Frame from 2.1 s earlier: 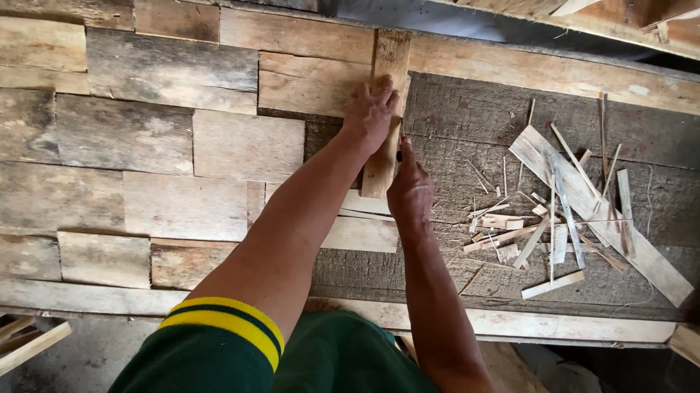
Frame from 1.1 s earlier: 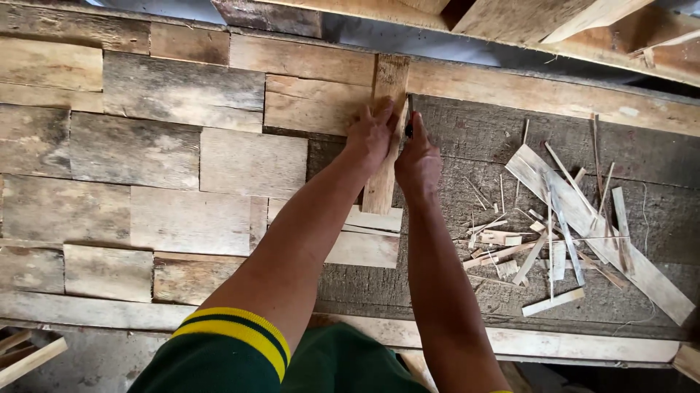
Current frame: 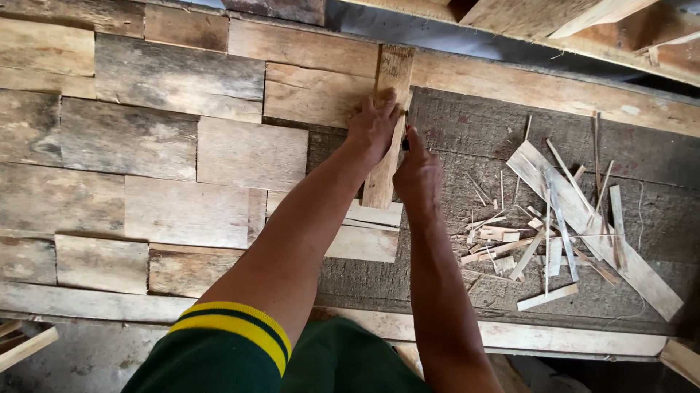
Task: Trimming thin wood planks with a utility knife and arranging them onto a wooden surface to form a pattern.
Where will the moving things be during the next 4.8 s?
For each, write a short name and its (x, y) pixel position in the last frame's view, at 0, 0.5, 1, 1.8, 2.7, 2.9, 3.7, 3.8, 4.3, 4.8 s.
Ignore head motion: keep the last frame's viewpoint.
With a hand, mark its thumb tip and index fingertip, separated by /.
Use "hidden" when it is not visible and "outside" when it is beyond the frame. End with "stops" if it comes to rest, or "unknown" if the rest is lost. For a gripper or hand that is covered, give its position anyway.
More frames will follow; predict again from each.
red utility knife: (407, 140) (403, 171) (410, 121) (408, 142) (416, 122) (416, 121) (409, 152) (407, 162) (419, 123) (412, 128)
left hand: (374, 143)/(399, 105) (374, 145)/(398, 106) (369, 159)/(396, 110) (373, 151)/(399, 105) (377, 148)/(401, 112) (379, 148)/(401, 107) (374, 156)/(401, 104) (385, 146)/(401, 105) (381, 148)/(400, 121) (383, 140)/(407, 100)
right hand: (411, 148)/(412, 129) (411, 191)/(408, 165) (420, 140)/(421, 108) (411, 154)/(413, 129) (423, 134)/(426, 111) (420, 134)/(424, 110) (413, 163)/(414, 140) (412, 174)/(411, 150) (424, 138)/(428, 115) (419, 135)/(417, 119)

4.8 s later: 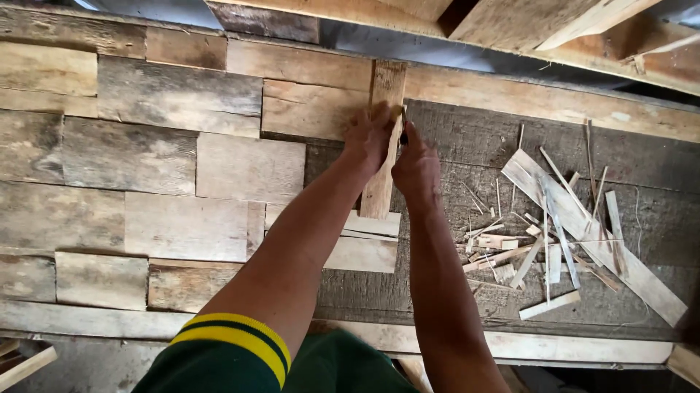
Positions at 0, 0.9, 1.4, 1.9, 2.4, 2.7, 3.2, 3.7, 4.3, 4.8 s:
red utility knife: (405, 134) (403, 164) (415, 163) (404, 133) (402, 166) (412, 189) (410, 151) (420, 150) (412, 175) (411, 160)
left hand: (377, 147)/(398, 108) (366, 155)/(392, 114) (372, 141)/(390, 115) (367, 162)/(391, 119) (388, 145)/(391, 109) (380, 166)/(393, 116) (369, 161)/(390, 123) (369, 161)/(390, 117) (363, 149)/(387, 117) (366, 145)/(388, 117)
right hand: (411, 141)/(409, 126) (410, 175)/(406, 155) (421, 170)/(416, 147) (410, 144)/(413, 120) (406, 184)/(403, 153) (418, 200)/(416, 178) (415, 163)/(421, 137) (424, 163)/(434, 136) (420, 183)/(418, 160) (414, 170)/(420, 146)

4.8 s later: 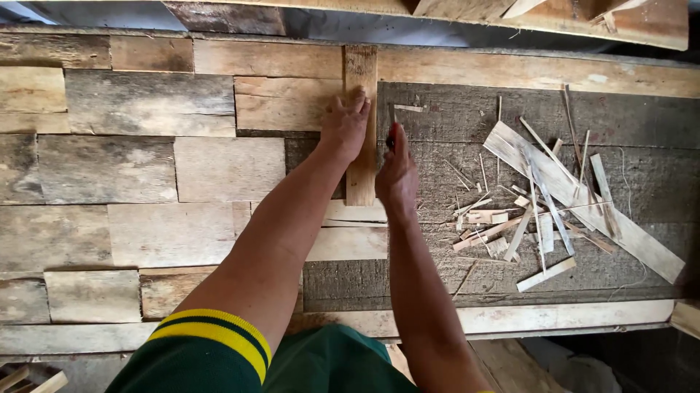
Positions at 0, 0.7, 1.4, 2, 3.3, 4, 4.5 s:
red utility knife: (393, 138) (414, 129) (389, 116) (402, 118) (474, 199) stops
wooden straightedge board: (360, 126) (361, 126) (362, 126) (363, 124) (364, 118) (365, 125) (439, 183)
left hand: (348, 129)/(368, 98) (348, 130)/(369, 95) (357, 135)/(370, 104) (354, 132)/(370, 101) (348, 124)/(361, 77) (323, 182)/(316, 151) (291, 294)/(279, 270)
right hand: (397, 147)/(400, 122) (417, 142)/(419, 118) (376, 125)/(396, 100) (386, 121)/(408, 102) (470, 209)/(485, 210) (350, 180)/(393, 154) (410, 225)/(444, 218)

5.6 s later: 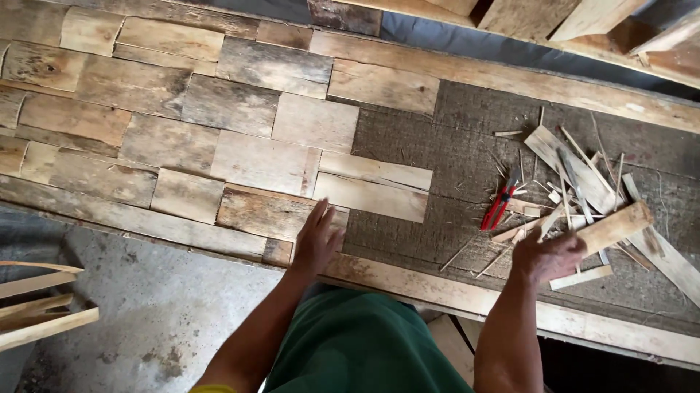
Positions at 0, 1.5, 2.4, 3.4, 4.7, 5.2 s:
wooden straightedge board: (596, 236) (578, 240) stops
left hand: (342, 229)/(332, 206) (372, 126)/(369, 101) (371, 125)/(367, 99) (369, 118)/(366, 99) (320, 281)/(314, 279) (326, 281)/(322, 278)
right hand: (541, 235)/(578, 236) (429, 118)/(429, 126) (433, 117)/(428, 123) (447, 205)/(447, 199) (457, 272)/(464, 265) (511, 228)/(540, 234)

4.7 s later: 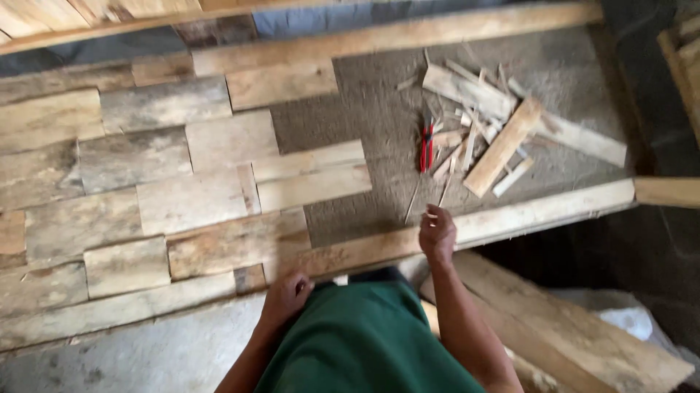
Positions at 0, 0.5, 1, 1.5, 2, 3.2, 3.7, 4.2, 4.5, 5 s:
narrow pale wood strip: (469, 147) (469, 147) (481, 126) (467, 167) (427, 145) (412, 152) (368, 145) (377, 145) (387, 153) (400, 142)
long thin gray strip: (489, 133) (489, 133) (489, 133) (489, 133) (489, 133) (489, 133) (489, 133) (489, 133) (479, 90) (546, 55)
left hand: (311, 281)/(305, 282) (316, 276)/(312, 276) (331, 266)/(326, 264) (370, 232)/(365, 226) (424, 159)/(427, 165) (410, 155)/(414, 151) (366, 147)/(366, 145) (375, 150)/(372, 147) (385, 155)/(383, 153) (395, 148)/(393, 146)
right hand: (426, 214)/(428, 205) (451, 158)/(476, 152) (476, 152)/(473, 150) (444, 220)/(442, 216) (425, 217)/(422, 214) (423, 216)/(417, 213) (421, 170)/(417, 167) (483, 115)/(487, 103) (483, 107)/(484, 102) (529, 79)/(532, 77)

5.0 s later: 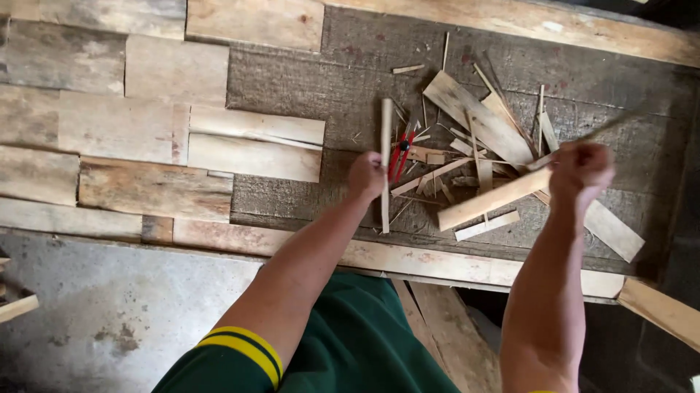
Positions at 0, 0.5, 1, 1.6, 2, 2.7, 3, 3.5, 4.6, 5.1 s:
narrow pale wood strip: (386, 165) (386, 170) (386, 170) (386, 170) (386, 170) (388, 151) (327, 160) (301, 154) (285, 146) (273, 138)
long thin gray strip: (591, 135) (517, 164) (406, 182) (355, 190) (481, 132) (470, 156) stops
left hand: (380, 168)/(380, 164) (410, 161)/(408, 145) (329, 151)/(330, 147) (292, 177)/(295, 175) (268, 189)/(270, 188) (305, 188)/(310, 182) (332, 168)/(337, 162) (309, 150)/(316, 138) (285, 137)/(295, 122) (279, 133)/(283, 123)
right hand: (565, 146)/(569, 145) (506, 150)/(506, 153) (428, 164)/(427, 161) (401, 172)/(390, 178) (483, 168)/(477, 171) (387, 194)/(390, 190) (328, 201)/(331, 198) (305, 210)/(306, 200) (308, 211)/(300, 207) (315, 204)/(315, 196)

